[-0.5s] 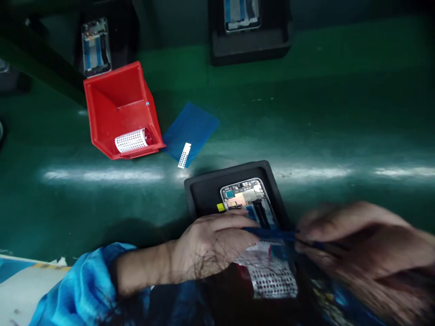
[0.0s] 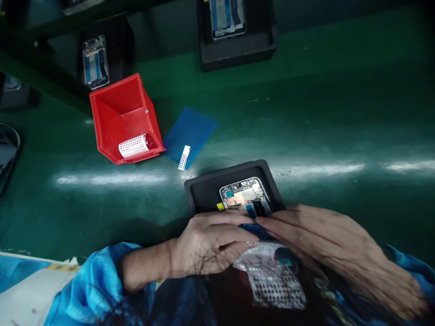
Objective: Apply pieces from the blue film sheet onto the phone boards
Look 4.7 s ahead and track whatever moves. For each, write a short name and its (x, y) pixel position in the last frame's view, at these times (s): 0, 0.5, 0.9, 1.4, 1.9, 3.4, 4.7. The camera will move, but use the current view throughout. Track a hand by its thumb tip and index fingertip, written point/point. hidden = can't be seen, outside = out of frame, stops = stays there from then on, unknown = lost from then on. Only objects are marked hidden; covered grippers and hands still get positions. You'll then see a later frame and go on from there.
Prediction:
blue film sheet with white dotted sticker sheet: (279, 266) (282, 263) (276, 265) (275, 266) (275, 266) (291, 261) (293, 260)
long black pen-like tool: (349, 254) (346, 250) (338, 261) (336, 264) (337, 261) (355, 208) (350, 205)
right hand: (292, 234)/(272, 219) (307, 242)/(307, 244) (286, 244)/(302, 263) (297, 245)/(305, 271) (286, 243)/(309, 270) (287, 199)/(316, 213) (279, 194)/(301, 209)

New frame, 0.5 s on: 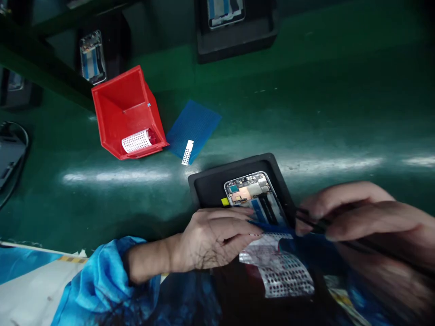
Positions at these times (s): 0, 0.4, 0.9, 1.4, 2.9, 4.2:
blue film sheet with white dotted sticker sheet: (289, 259) (282, 261) (281, 261) (281, 261) (299, 256) (301, 255)
long black pen-like tool: (360, 245) (351, 257) (349, 260) (350, 257) (371, 201) (366, 199)
right hand: (317, 237)/(317, 239) (293, 239)/(311, 258) (306, 241)/(315, 267) (294, 238)/(319, 266) (295, 194)/(327, 208) (286, 188)/(310, 203)

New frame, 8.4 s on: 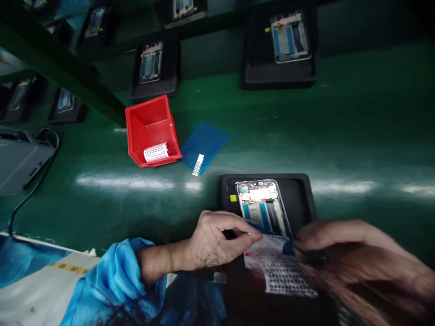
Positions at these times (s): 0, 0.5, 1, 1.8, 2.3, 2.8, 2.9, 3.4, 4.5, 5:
blue film sheet with white dotted sticker sheet: (282, 266) (277, 270) (277, 271) (298, 263) (280, 266) (280, 266) (278, 266) (298, 260) stops
long black pen-like tool: hidden (333, 273) (338, 277) (345, 189) (339, 261) (336, 264) (335, 264) (346, 186) (331, 204) (334, 203)

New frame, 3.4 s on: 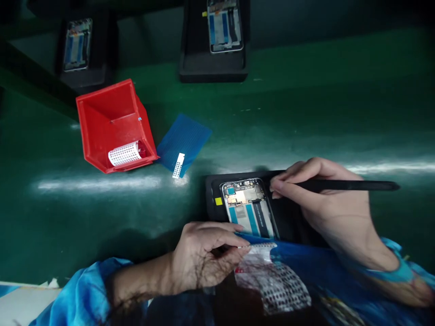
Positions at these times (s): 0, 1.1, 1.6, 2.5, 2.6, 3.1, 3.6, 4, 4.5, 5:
blue film sheet with white dotted sticker sheet: (289, 271) (288, 270) (288, 270) (268, 278) stops
long black pen-like tool: (333, 185) (319, 205) (322, 204) (337, 274) (334, 271) (329, 267) (324, 264) (325, 267) (322, 257) (321, 255)
right hand: (269, 181)/(291, 187) (262, 187)/(277, 201) (264, 187)/(280, 200) (306, 267)/(291, 280) (311, 265)/(293, 274) unknown

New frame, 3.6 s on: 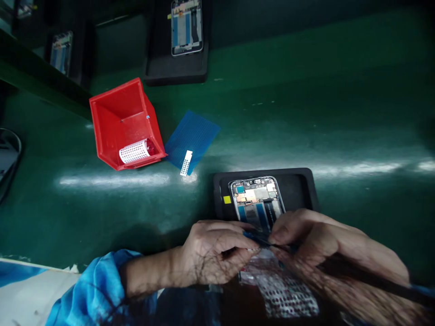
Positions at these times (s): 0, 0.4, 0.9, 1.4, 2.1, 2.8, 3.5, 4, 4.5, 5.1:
blue film sheet with white dotted sticker sheet: (277, 281) (277, 281) (277, 282) (277, 282) (277, 282) (277, 281) (278, 283) (278, 283) (278, 283) (305, 275)
long black pen-like tool: (343, 270) (344, 273) (341, 263) (340, 261) (339, 262) (343, 260) (350, 277) (344, 259) (347, 259) (379, 193)
left hand: (257, 249)/(256, 256) (257, 253)/(257, 257) (259, 253)/(258, 258) (259, 253)/(257, 257) (257, 253)/(257, 257) (260, 253)/(256, 258) (261, 256)/(256, 258) (261, 256)/(258, 257) (262, 258)/(259, 259) (253, 255)/(261, 256)
right hand: (313, 264)/(308, 280) (302, 262)/(305, 282) (275, 263)/(308, 254) (308, 260)/(311, 276) (306, 258)/(314, 281) (299, 259)/(310, 275) (271, 265)/(302, 268) (305, 256)/(315, 273) (295, 247)/(316, 277) (292, 188)/(324, 197)

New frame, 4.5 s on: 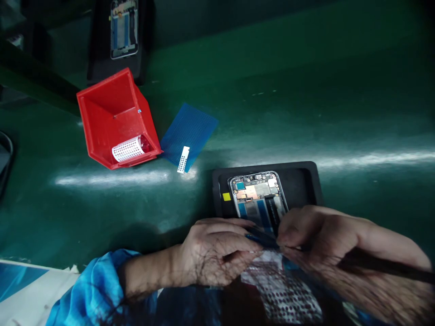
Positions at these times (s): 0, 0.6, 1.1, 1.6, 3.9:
blue film sheet with white dotted sticker sheet: (280, 283) (308, 274) (308, 274) (309, 274) (284, 255)
long black pen-like tool: (357, 262) (391, 188) (388, 190) (390, 197) hidden
left hand: (263, 257)/(260, 258) (254, 254)/(262, 255) (255, 252)/(260, 252) (254, 250)/(258, 251) (235, 227)/(228, 229)
right hand: (299, 249)/(322, 279) (295, 183)/(329, 193) (293, 184)/(324, 195) (292, 185)/(320, 200) outside

